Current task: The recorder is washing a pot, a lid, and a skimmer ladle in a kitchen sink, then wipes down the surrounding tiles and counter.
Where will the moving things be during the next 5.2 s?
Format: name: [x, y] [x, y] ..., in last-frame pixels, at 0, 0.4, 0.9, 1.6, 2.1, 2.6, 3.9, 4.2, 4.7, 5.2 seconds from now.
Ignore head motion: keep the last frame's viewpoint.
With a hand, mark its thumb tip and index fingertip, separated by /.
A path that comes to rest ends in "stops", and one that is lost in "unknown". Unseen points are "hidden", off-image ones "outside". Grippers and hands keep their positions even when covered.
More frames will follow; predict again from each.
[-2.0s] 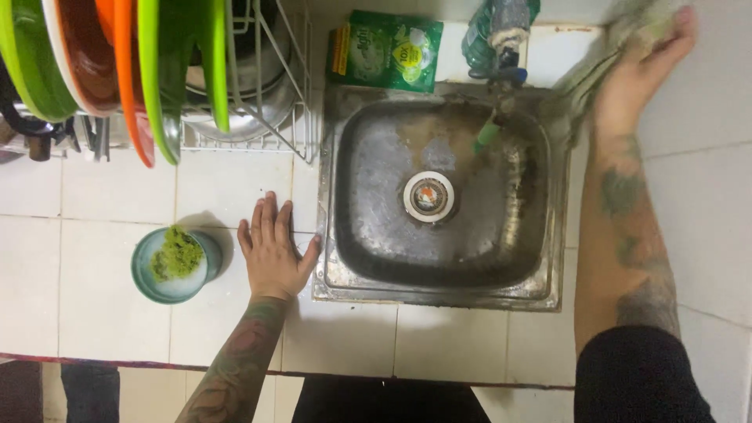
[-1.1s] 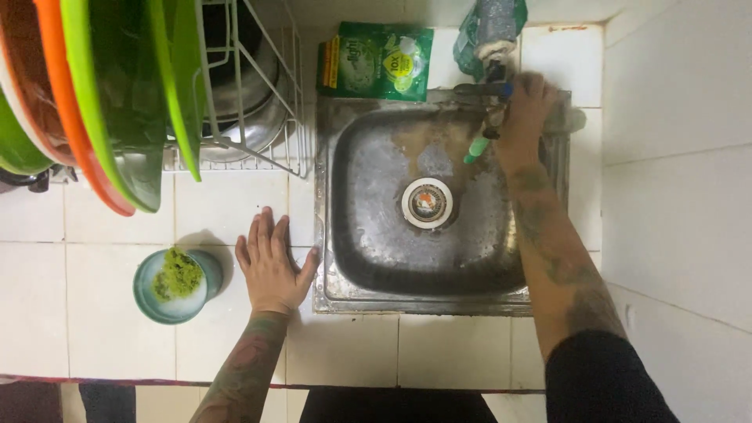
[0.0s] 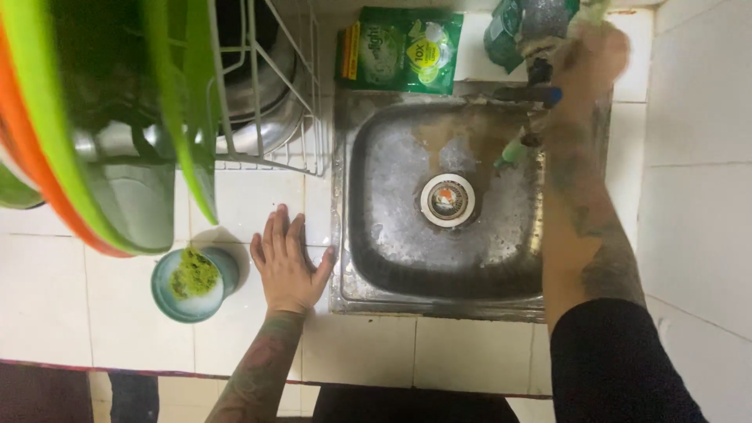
pale green wiping cloth: [591, 16] [605, 18] [608, 75] [613, 149] [590, 313] [582, 337] [575, 330] [578, 326] [581, 319] outside
teal soap bowl with green sponge: [193, 283] [193, 283] [193, 283] [193, 283] [193, 283] [193, 283] [600, 181] [670, 44] [663, 26] [663, 26]
left hand: [330, 251]/[297, 216] [328, 252]/[296, 219] [329, 253]/[297, 217] [327, 247]/[293, 211] [325, 251]/[288, 215] [228, 360]/[210, 342] [548, 166]/[539, 133] [617, 68]/[589, 35] [350, 243]/[336, 216] [332, 234]/[295, 198]
right hand: [578, 37]/[583, 31] [593, 39]/[604, 3] [595, 41]/[591, 38] [590, 182]/[608, 167] [554, 322]/[581, 316] [547, 340]/[566, 335] [556, 342]/[586, 334] [563, 340]/[583, 329] [555, 333]/[583, 324] outside

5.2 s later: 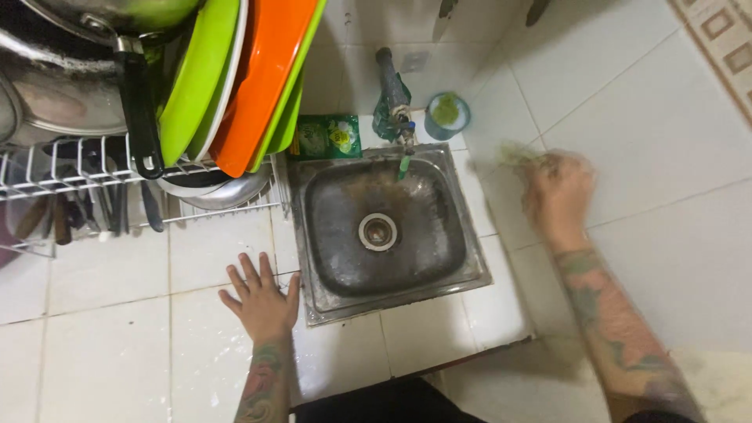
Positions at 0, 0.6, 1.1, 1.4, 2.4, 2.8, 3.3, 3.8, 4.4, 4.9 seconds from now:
pale green wiping cloth: [529, 161] [543, 115] [490, 170] [617, 67] [497, 184] [649, 147] [530, 197] [595, 203] [607, 240] [562, 278]
right hand: [535, 184]/[534, 175] [545, 148]/[550, 121] [502, 194]/[499, 170] [628, 107]/[636, 74] [502, 206]/[502, 188] [630, 153]/[655, 119] [533, 225]/[537, 207] [598, 230]/[606, 206] [594, 270]/[599, 250] [561, 290]/[562, 270]

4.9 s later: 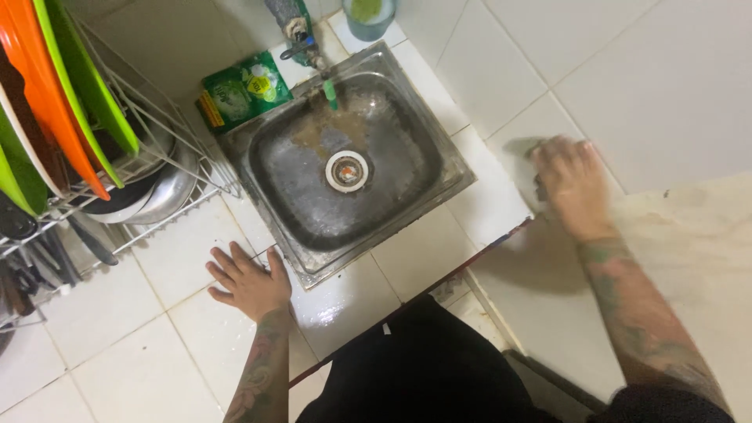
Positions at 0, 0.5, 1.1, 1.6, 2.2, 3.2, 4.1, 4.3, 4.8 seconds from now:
pale green wiping cloth: [543, 159] [747, 110] [517, 208] [491, 201] [469, 178] outside [441, 61] [432, 57] [433, 67]
right hand: [545, 171]/[540, 149] [726, 116]/[740, 95] [520, 207]/[520, 185] [518, 216]/[513, 198] [473, 188]/[479, 160] outside [443, 82]/[430, 57] [448, 74]/[439, 52] outside

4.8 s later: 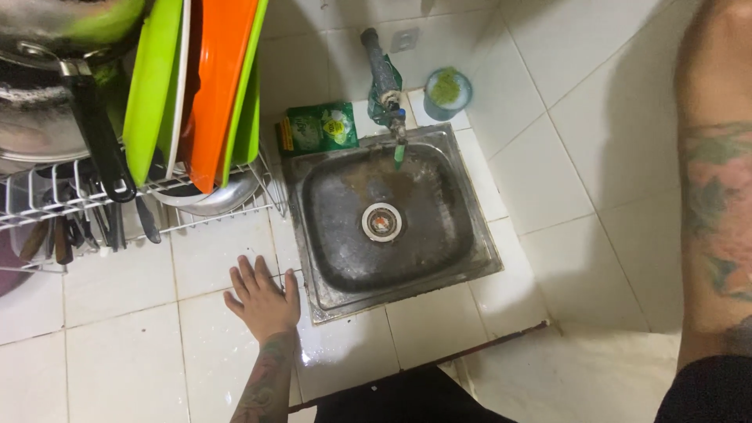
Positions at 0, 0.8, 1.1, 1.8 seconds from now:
pale green wiping cloth: [498, 161] [496, 175] [634, 81] [518, 241]
right hand: [673, 33]/[671, 13] [513, 198]/[514, 179] [617, 139]/[620, 116] [526, 260]/[530, 244]

